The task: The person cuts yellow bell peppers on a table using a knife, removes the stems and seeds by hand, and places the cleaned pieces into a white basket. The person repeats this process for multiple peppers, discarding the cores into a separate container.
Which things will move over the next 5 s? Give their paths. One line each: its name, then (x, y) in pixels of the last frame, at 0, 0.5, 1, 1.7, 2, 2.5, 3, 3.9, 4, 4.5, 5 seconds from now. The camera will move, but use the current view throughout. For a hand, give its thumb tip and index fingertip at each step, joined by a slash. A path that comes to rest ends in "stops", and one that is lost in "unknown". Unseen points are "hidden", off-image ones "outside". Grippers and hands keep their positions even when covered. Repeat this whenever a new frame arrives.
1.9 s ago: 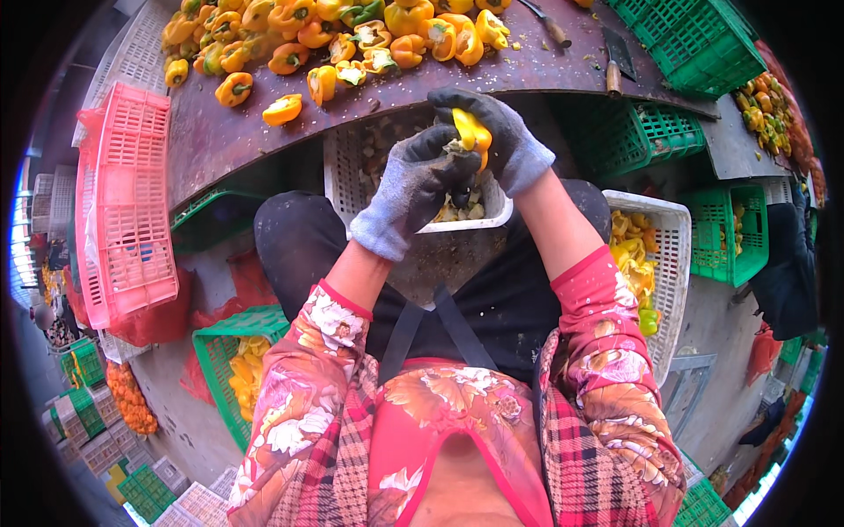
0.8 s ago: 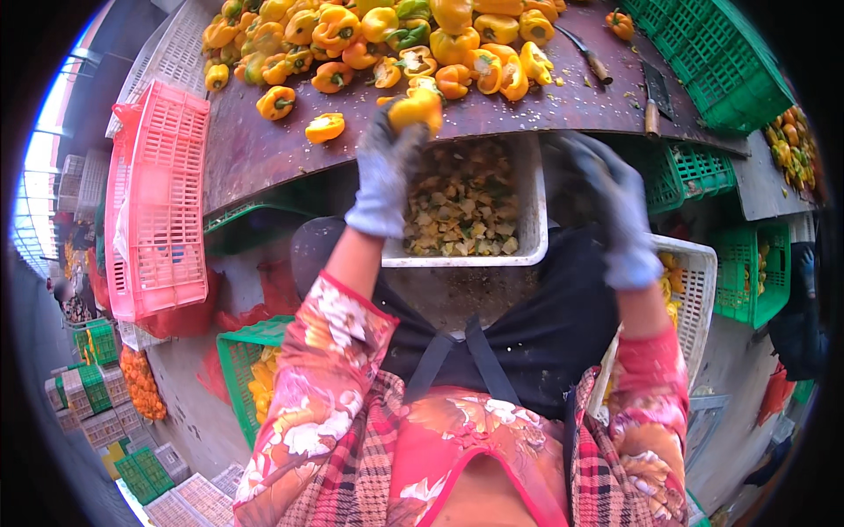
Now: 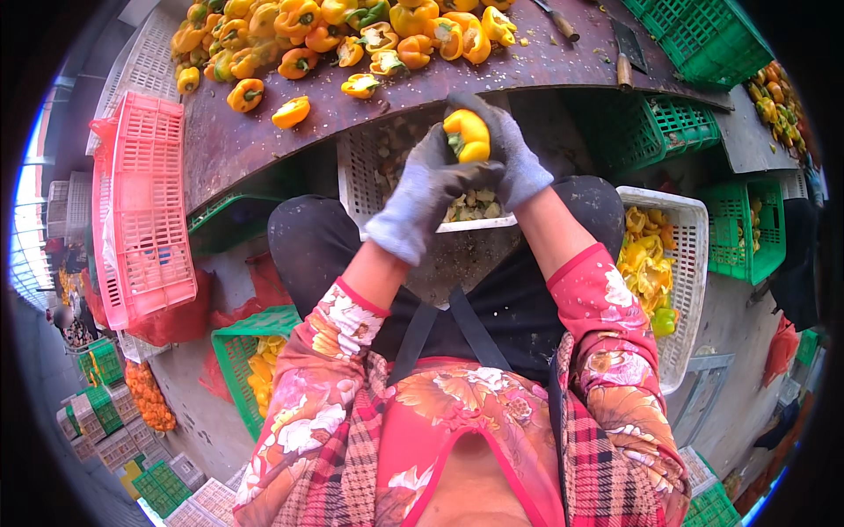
orange-yellow pepper half: (467, 136) (468, 147) (471, 142) (442, 117) (664, 204) hidden hidden hidden hidden hidden hidden
small yellow pepper half: (360, 86) (360, 86) (360, 86) (360, 86) (360, 86) (362, 83) (466, 113) (468, 146) (466, 140) (587, 112) hidden
golden yellow pepper half: (291, 112) (291, 112) (291, 112) (291, 112) (291, 112) (291, 112) (291, 112) (291, 112) (291, 112) (295, 106) (390, 104)
left hand: (489, 158)/(478, 125) (469, 160)/(453, 144) (454, 152)/(452, 138) (407, 121)/(441, 112) (598, 201)/(605, 147) (373, 97)/(350, 83) (469, 122)/(473, 113) (466, 142)/(462, 138) (457, 140)/(452, 135) (332, 123)/(308, 101) (377, 100)/(380, 97)
right hand: (459, 102)/(446, 105) (454, 109)/(440, 99) (458, 96)/(445, 94) (485, 93)/(463, 104) (472, 106)/(459, 122) (453, 122)/(459, 127) (483, 92)/(464, 104) (460, 107)/(452, 117) (468, 101)/(458, 113) (607, 88)/(586, 87) (521, 68)/(503, 71)

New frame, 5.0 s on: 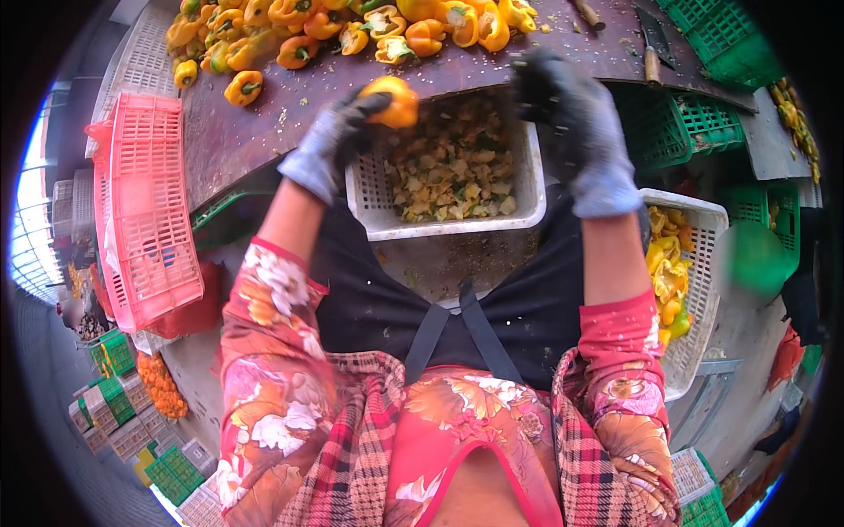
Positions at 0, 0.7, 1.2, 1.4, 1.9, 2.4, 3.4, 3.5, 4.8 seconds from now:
golden yellow pepper half: (390, 101) (518, 123) (514, 145) (502, 153) (500, 143) (502, 157) (460, 111) (461, 111) (657, 295)
left hand: (376, 96)/(380, 90) (535, 158)/(525, 116) (513, 190)/(517, 138) (501, 195)/(509, 153) (515, 190)/(517, 144) (520, 210)/(523, 165) (442, 123)/(471, 107) (437, 122)/(470, 106) (396, 52)/(382, 41)
right hand: (540, 62)/(519, 64) (514, 81)/(490, 78) (496, 106)/(480, 85) (487, 108)/(466, 98) (499, 92)/(478, 86) (493, 116)/(472, 103) (509, 84)/(490, 93) (509, 86)/(490, 95) (493, 98)/(478, 112)

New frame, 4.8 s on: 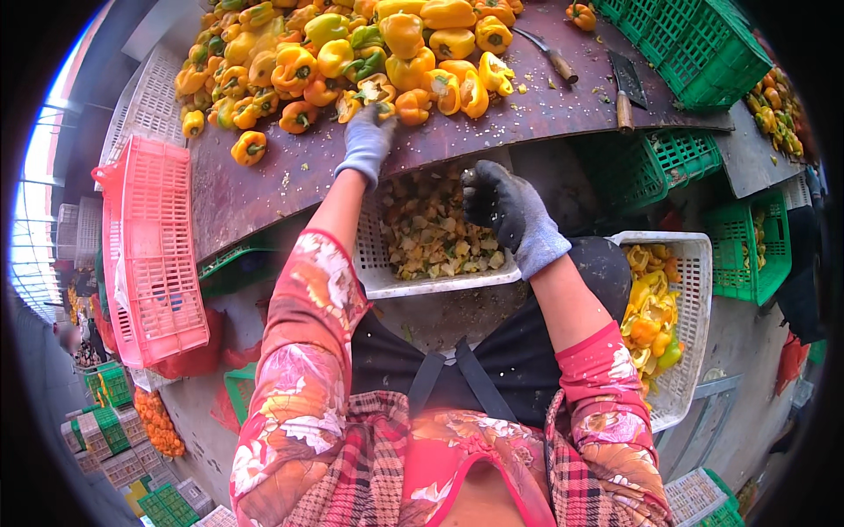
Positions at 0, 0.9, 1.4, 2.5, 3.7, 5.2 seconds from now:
yellow pepper piece with green stem: (384, 112) (475, 173) (478, 183) (474, 193) (677, 263) hidden
orange pepper half: (413, 107) (413, 107) (413, 107) (413, 107) (418, 106) (492, 176)
left hand: (399, 116)/(386, 104) (475, 187)/(475, 171) (491, 196)/(487, 169) (480, 206)/(478, 197) (422, 101)/(421, 94) (501, 199)/(502, 188)
right hand: (484, 163)/(471, 176) (495, 142)/(478, 159) (488, 147)/(480, 163) (481, 149)/(472, 165) (694, 253)/(698, 242) (502, 126)/(482, 135)

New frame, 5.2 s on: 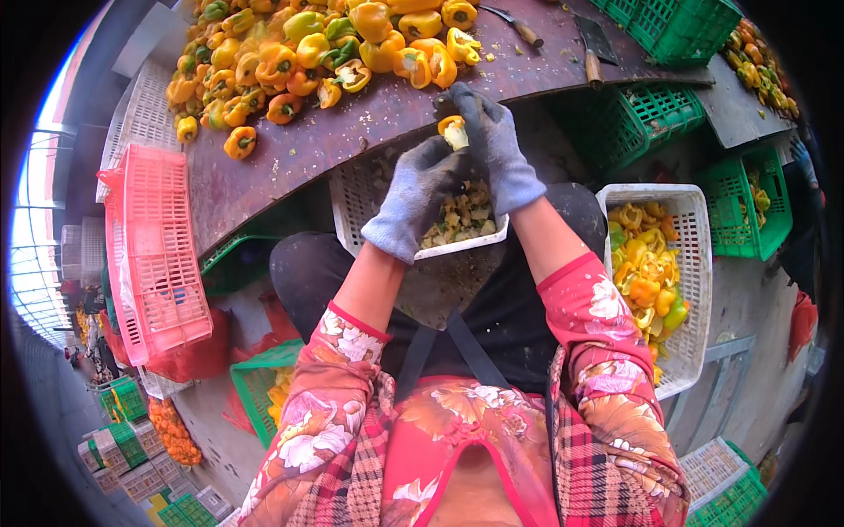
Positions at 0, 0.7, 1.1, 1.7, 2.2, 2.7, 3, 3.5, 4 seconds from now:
orange pepper half: (454, 132) (440, 145) (483, 115) hidden hidden hidden hidden hidden hidden
large yellow pepper half: (413, 66) (413, 66) (413, 66) (417, 58) (433, 112) (481, 117) (485, 127) (476, 124) (478, 120)
left hand: (466, 154)/(467, 145) (437, 146)/(436, 139) (404, 158)/(393, 143) (431, 66)/(413, 69) (436, 138)/(435, 99) (501, 150)/(481, 119) (492, 164)/(486, 134) (490, 152)/(481, 131) (419, 166)/(421, 159)
right hand: (458, 86)/(444, 100) (440, 109)/(434, 123) (506, 76)/(469, 76) (694, 263)/(698, 261) (456, 79)/(439, 87) (483, 78)/(464, 87) (473, 89)/(458, 97) (484, 79)/(463, 83) (484, 84)/(469, 87)

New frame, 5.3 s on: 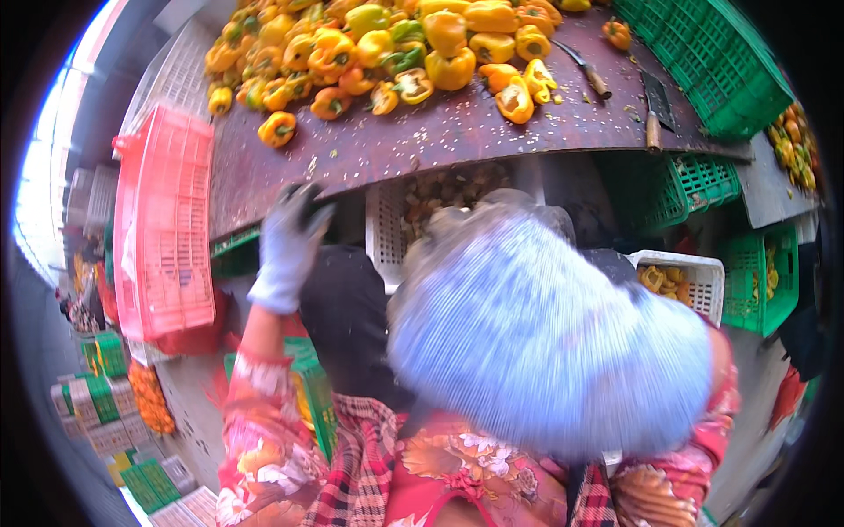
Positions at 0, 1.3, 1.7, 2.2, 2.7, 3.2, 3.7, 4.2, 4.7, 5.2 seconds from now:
yellow pepper half with green stem: (414, 86) (503, 166) (517, 162) (490, 169) (508, 167) (539, 159) (643, 206) hidden hidden hidden
orange pepper half with green stem: (384, 97) (384, 97) (384, 97) (384, 97) (384, 97) (374, 107) (406, 121) (516, 207) (515, 188) (504, 203)
left hand: (318, 225)/(309, 201) (517, 201)/(508, 162) (523, 217)/(513, 167) (501, 201)/(501, 176) (451, 198)/(452, 195) (392, 123)/(363, 100) (395, 117)/(405, 114) (509, 214)/(522, 189) (519, 212)/(507, 179) (521, 223)/(504, 205)
right hand: (437, 358)/(441, 325) (520, 139)/(495, 141) (536, 133)/(507, 128) (503, 142)/(485, 148) (522, 142)/(504, 145) (566, 140)/(552, 134) (664, 186)/(655, 177) (508, 211)/(509, 161) (527, 162)/(500, 167) (503, 168)/(492, 169)

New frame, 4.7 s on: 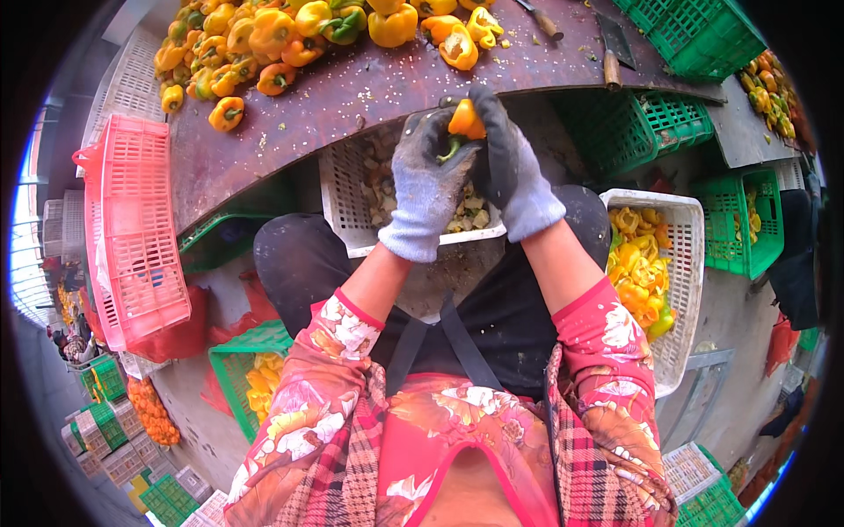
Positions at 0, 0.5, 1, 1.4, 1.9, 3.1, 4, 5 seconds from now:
orange pepper half with green stem: (466, 121) (458, 142) (464, 133) (472, 147) (470, 147) (477, 153) (472, 120) (319, 141)
left hand: (476, 149)/(459, 116) (479, 160)/(461, 145) (471, 140)/(470, 126) (458, 157)/(472, 140) (481, 162)/(478, 132) (472, 174)/(476, 145) (405, 160)/(403, 136) (346, 149)/(330, 119)
right hand: (478, 96)/(452, 105) (458, 109)/(447, 112) (462, 104)/(459, 111) (452, 120)/(450, 112) (467, 104)/(460, 106) (467, 114)/(456, 109) (459, 123)/(467, 90) (479, 116)/(468, 118)

